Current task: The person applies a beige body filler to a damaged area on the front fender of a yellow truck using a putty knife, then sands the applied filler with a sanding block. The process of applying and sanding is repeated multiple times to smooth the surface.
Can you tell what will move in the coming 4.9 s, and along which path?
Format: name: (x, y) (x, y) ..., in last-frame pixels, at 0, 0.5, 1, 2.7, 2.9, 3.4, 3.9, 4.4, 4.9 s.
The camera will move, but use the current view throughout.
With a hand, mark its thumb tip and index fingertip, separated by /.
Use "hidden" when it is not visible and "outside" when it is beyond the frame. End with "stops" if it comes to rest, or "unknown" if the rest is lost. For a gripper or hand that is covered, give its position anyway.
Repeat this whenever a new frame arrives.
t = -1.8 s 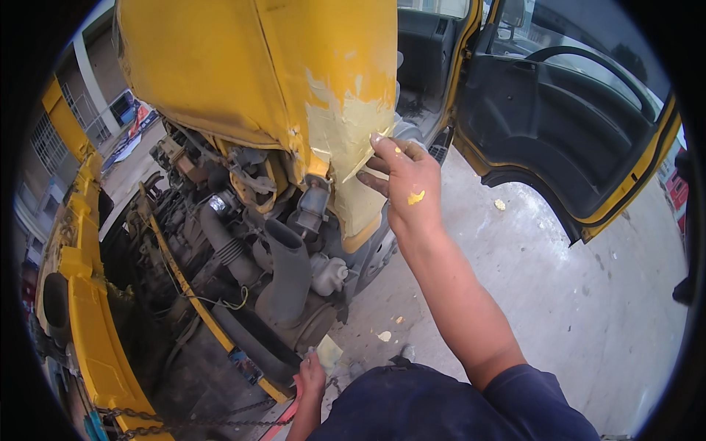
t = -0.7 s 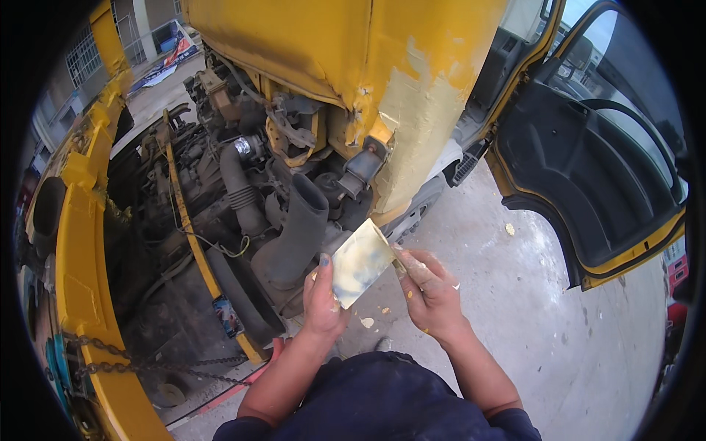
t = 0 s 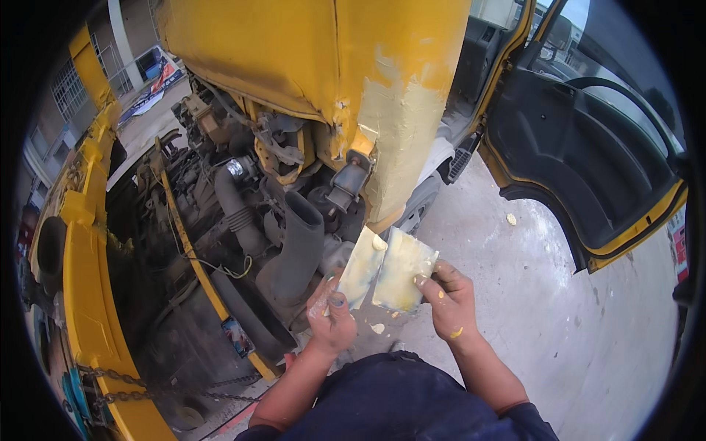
metal putty spreader with beige filler: (404, 270) (432, 223) (426, 122) (405, 166) (424, 178) (428, 126) (433, 127) (437, 137) (443, 127)
filler-coated rectangular scraper plate: (362, 268) (366, 282) (341, 263) (377, 283) (369, 287) (386, 271) (384, 275) (385, 277) (370, 281)
left hand: (338, 292)/(348, 268) (352, 297)/(357, 282) (311, 277)/(333, 264) (353, 301)/(367, 281) (348, 305)/(361, 287) (361, 284)/(373, 269) (361, 287)/(372, 273) (363, 290)/(374, 276) (342, 289)/(360, 277)
right hand: (418, 281)/(413, 265) (441, 239)/(438, 217) (430, 152)/(409, 134) (417, 188)/(398, 188) (431, 198)/(415, 196) (437, 155)/(424, 135) (441, 156)/(431, 129) (443, 157)/(438, 134) (445, 148)/(449, 124)

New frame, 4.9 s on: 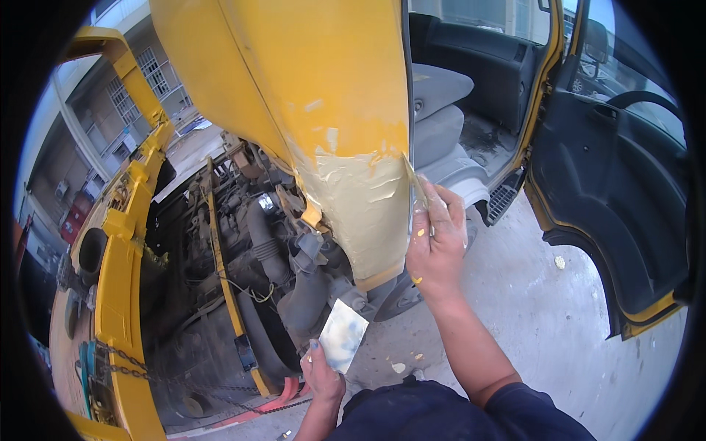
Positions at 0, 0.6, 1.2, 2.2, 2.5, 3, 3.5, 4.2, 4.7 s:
metal putty spreader with beige filler: (416, 185) (406, 207) (353, 219) (370, 314) (366, 351) (390, 342) (348, 362) (316, 341) (312, 334)
filler-coated rectangular scraper plate: (342, 336) (310, 330) (307, 325) (305, 350) (341, 370) (310, 348) (310, 351) (275, 329) (285, 320)
left hand: (309, 340)/(336, 330) (280, 326)/(308, 322) (277, 319)/(306, 317) (269, 342)/(303, 341) (305, 353)/(339, 356) (271, 351)/(306, 340) (286, 373)/(305, 348) (269, 350)/(274, 324) (288, 351)/(277, 320)
right hand: (419, 210)/(422, 182) (402, 235)/(413, 202) (353, 250)/(357, 216) (377, 301)/(366, 293) (359, 331)/(348, 326) (393, 342)/(391, 333) (352, 366)/(356, 349) (319, 348)/(326, 332) (307, 344)/(320, 324)

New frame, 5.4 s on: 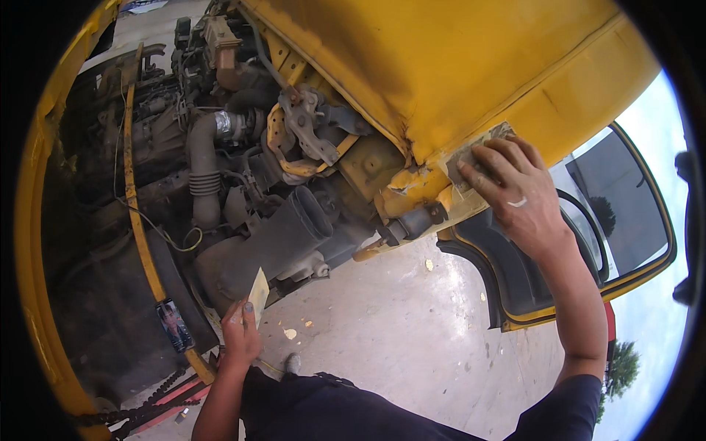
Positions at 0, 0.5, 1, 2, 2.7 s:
metal putty spreader with beige filler: (478, 158) (471, 155) (464, 149) (443, 156) (394, 213)
left hand: (247, 304)/(252, 294) (249, 316)/(252, 309) (254, 313)/(258, 305) (249, 311)/(253, 302) (237, 302)/(255, 297)
right hand: (495, 186)/(468, 162) (488, 184)/(462, 162) (483, 176)/(456, 154) (458, 189)/(434, 174) (436, 235)/(408, 208)

